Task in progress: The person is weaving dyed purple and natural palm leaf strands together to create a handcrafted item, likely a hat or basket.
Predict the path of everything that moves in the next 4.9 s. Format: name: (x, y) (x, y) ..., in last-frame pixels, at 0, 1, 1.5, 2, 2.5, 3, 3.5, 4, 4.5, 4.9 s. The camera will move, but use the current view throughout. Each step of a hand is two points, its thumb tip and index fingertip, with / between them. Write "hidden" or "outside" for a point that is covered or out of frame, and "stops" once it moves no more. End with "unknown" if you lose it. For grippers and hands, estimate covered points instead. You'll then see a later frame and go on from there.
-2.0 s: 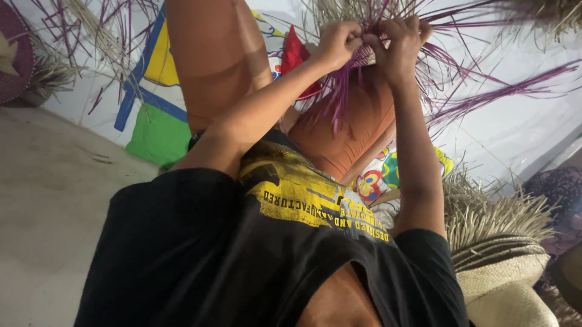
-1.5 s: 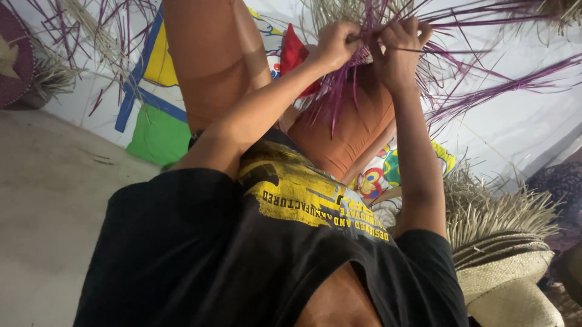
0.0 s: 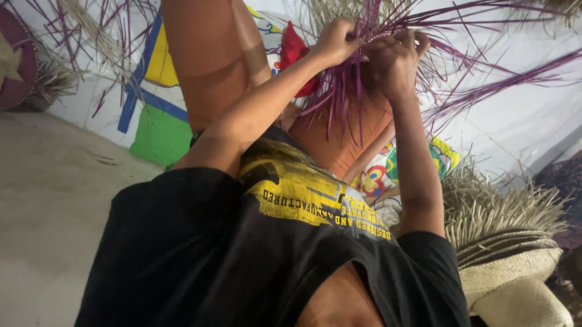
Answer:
left hand: (360, 41)/(354, 47) (362, 42)/(355, 46) (356, 40)/(353, 38) (359, 40)/(354, 45) (359, 34)/(354, 36) (364, 43)/(357, 36) (361, 40)/(351, 43) (366, 55)/(365, 31) (368, 38)/(365, 36) (344, 32)/(325, 36)
right hand: (372, 48)/(366, 48) (373, 35)/(375, 35) (372, 39)/(375, 33) (365, 39)/(369, 33) (365, 41)/(370, 40) (371, 44)/(373, 39) (348, 61)/(345, 53) (372, 51)/(365, 55) stops

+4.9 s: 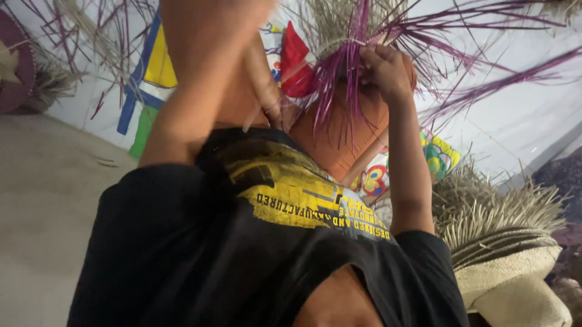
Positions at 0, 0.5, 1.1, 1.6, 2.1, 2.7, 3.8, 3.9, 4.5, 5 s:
left hand: (341, 32)/(322, 35) (345, 44)/(341, 43) (347, 40)/(345, 46) (349, 39)/(345, 44) (351, 38)/(345, 42) (351, 38)/(352, 36) (353, 38)/(356, 40) (352, 38)/(353, 38) (350, 38)/(353, 38) (351, 39)/(348, 42)
right hand: (366, 50)/(363, 57) (366, 53)/(362, 59) (355, 49)/(359, 39) (357, 40)/(361, 35) (362, 38)/(363, 34) (359, 35)/(361, 29) (361, 37)/(365, 31) (360, 42)/(363, 36) (358, 46)/(364, 43) (359, 51)/(359, 45)

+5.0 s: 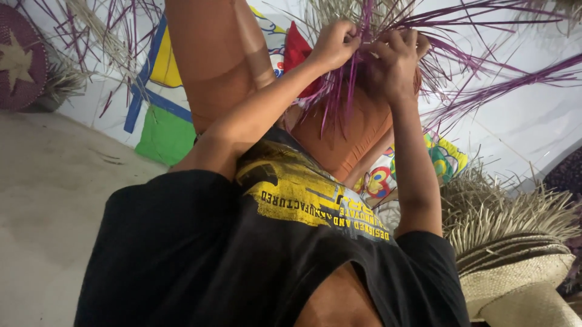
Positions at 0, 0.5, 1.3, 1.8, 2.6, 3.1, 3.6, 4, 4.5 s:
left hand: (358, 40)/(355, 43) (358, 44)/(356, 42) (359, 39)/(360, 34) (357, 41)/(351, 42) (361, 42)/(356, 28) (365, 37)/(342, 45) (347, 49)/(345, 42) (344, 45)/(346, 39) (347, 42)/(348, 42)
right hand: (366, 53)/(365, 47) (365, 38)/(373, 35) (369, 40)/(374, 34) (368, 31)/(370, 33) (367, 45)/(365, 33) (370, 43)/(370, 41) (367, 51)/(362, 61) (368, 50)/(361, 58) (357, 48)/(359, 41)

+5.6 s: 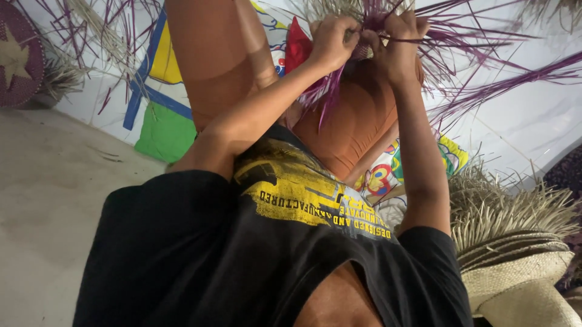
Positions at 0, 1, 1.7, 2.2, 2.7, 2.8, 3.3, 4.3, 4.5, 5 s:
left hand: (355, 35)/(357, 32) (359, 37)/(360, 36) (358, 34)/(353, 37) (358, 35)/(356, 31) (359, 37)/(349, 39) (357, 35)/(349, 35) (356, 35)/(349, 34) (365, 36)/(354, 43) (367, 34)/(343, 44) (347, 44)/(348, 39)
right hand: (364, 35)/(368, 25) (369, 35)/(374, 27) (365, 42)/(368, 37) (364, 39)/(371, 37) (365, 29)/(373, 28) (363, 37)/(371, 37) (365, 31)/(370, 27) (364, 47)/(362, 44) (373, 45)/(376, 46) (371, 50)/(369, 54)

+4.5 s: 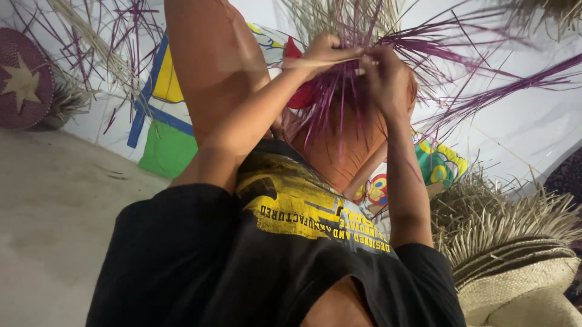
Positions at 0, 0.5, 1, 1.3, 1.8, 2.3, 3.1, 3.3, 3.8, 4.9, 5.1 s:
left hand: (359, 52)/(337, 62) (340, 61)/(341, 57) (340, 57)/(334, 59) (340, 61)/(339, 61) (336, 58)/(337, 60) (337, 55)/(338, 57) (340, 51)/(340, 51) (344, 51)/(347, 52) (346, 53)/(347, 54) (346, 51)/(346, 53) (349, 52)/(350, 49)
right hand: (365, 63)/(368, 64) (363, 67)/(362, 71) (365, 68)/(363, 69) (365, 70)/(363, 71) (355, 72)/(361, 58) (345, 56)/(349, 50) (350, 50)/(353, 43) (354, 51)/(359, 47) (354, 48)/(359, 42) (356, 47)/(352, 50) (357, 46)/(363, 42)

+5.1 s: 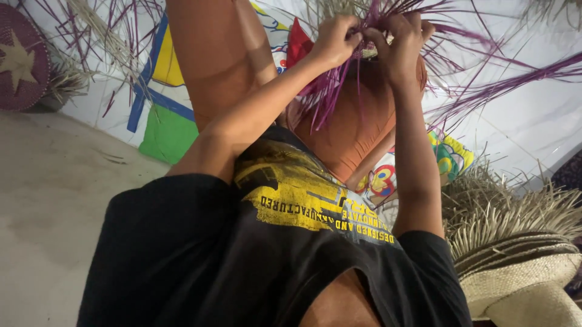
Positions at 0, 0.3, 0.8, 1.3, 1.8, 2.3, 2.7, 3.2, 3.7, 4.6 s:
partly woven purple and natural palm leaf hat: (366, 44) (367, 39) (369, 36) (367, 34) (380, 36) (389, 35) (387, 37) (385, 42) (394, 34) (412, 23)
left hand: (358, 37)/(359, 33) (358, 35)/(350, 36) (356, 33)/(350, 37) (355, 33)/(351, 29) (385, 29)/(371, 19) (345, 25)/(331, 41) (354, 59)/(353, 66) outside (389, 48)/(385, 29) (392, 52)/(395, 45)
right hand: (367, 30)/(374, 26) (362, 44)/(363, 41) (363, 46)/(361, 42) (361, 42)/(365, 37) (329, 55)/(369, 76) (355, 53)/(367, 64) (348, 61)/(359, 68) (335, 76)/(338, 76) (334, 57)/(337, 65) (339, 60)/(346, 63)

